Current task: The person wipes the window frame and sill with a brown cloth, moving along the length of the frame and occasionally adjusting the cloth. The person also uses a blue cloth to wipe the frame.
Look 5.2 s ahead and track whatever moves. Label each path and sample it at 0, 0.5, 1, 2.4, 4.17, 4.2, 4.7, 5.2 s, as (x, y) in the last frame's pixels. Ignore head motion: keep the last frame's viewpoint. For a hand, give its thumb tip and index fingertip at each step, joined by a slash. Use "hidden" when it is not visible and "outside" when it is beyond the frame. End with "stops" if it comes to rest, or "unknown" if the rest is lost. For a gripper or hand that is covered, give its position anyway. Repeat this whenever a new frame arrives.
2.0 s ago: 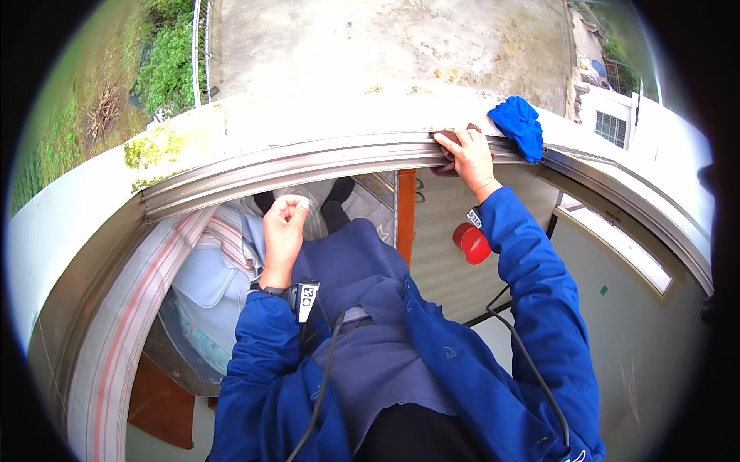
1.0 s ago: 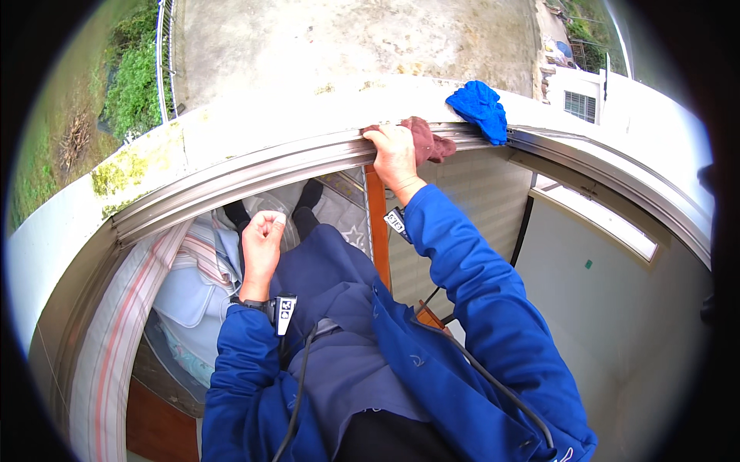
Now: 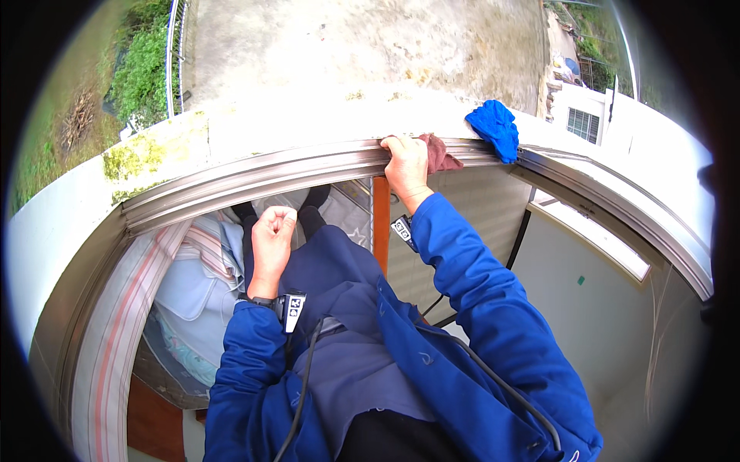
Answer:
brown cloth: (434, 154) (397, 157) (403, 158) (505, 189) (457, 146) (455, 146) (443, 146) (436, 146)
left hand: (294, 212)/(294, 216) (278, 219)/(279, 222) (283, 220)/(283, 223) (452, 201)/(448, 192) (244, 146)/(226, 134) (244, 146)/(226, 134) (246, 147)/(232, 138) (248, 145)/(233, 137)
right hand: (393, 149)/(383, 145) (344, 156)/(336, 148) (367, 156)/(356, 142) (534, 193)/(540, 173) (392, 160)/(397, 155) (385, 159)/(390, 154) (370, 163)/(367, 159) (371, 160)/(360, 156)

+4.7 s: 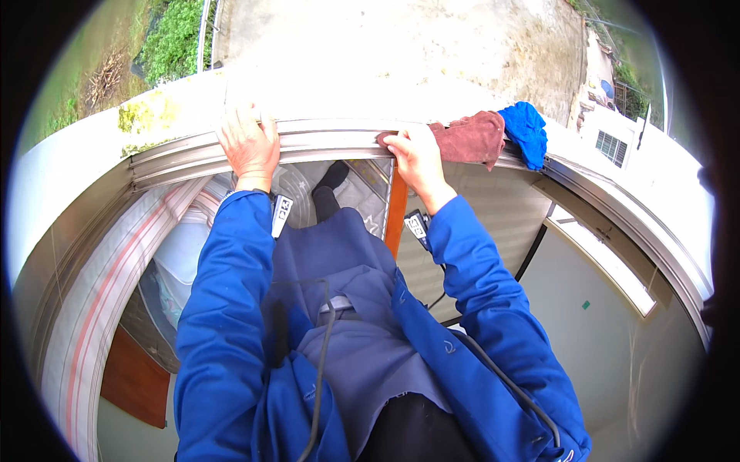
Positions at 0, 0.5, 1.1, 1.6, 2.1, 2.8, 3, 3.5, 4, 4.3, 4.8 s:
brown cloth: (468, 139) (461, 137) (465, 129) (465, 128) (483, 125) (485, 131) (494, 127) stops
right hand: (390, 146)/(388, 140) (392, 143)/(381, 137) (407, 142)/(399, 137) (407, 147)/(396, 142) (445, 153)/(429, 144) (443, 154)/(434, 145) (474, 152)/(467, 146) (471, 148)/(472, 137) (469, 154)/(466, 147) (440, 152)/(435, 146) (482, 157)/(476, 152)

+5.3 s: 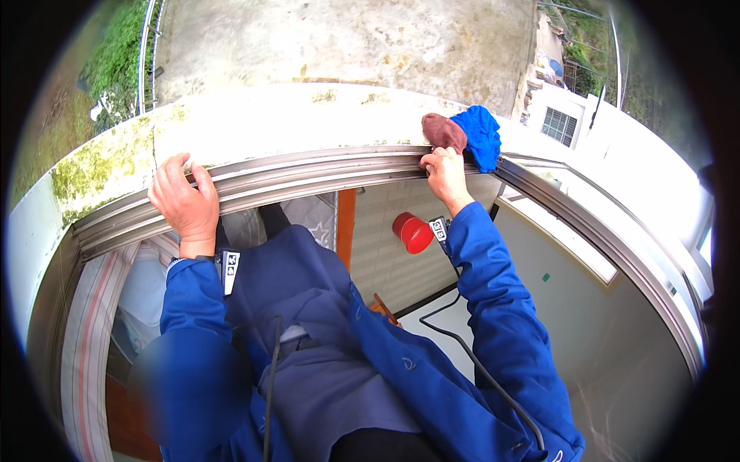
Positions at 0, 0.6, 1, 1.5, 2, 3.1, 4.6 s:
brown cloth: (444, 135) (445, 136) (443, 137) (443, 139) (443, 137) (457, 143) (453, 150)
right hand: (426, 166)/(421, 165) (420, 168)/(415, 167) (419, 167)/(416, 165) (420, 172)/(419, 162) (417, 162)/(421, 157) (447, 168)/(440, 166) (414, 170)/(408, 167)

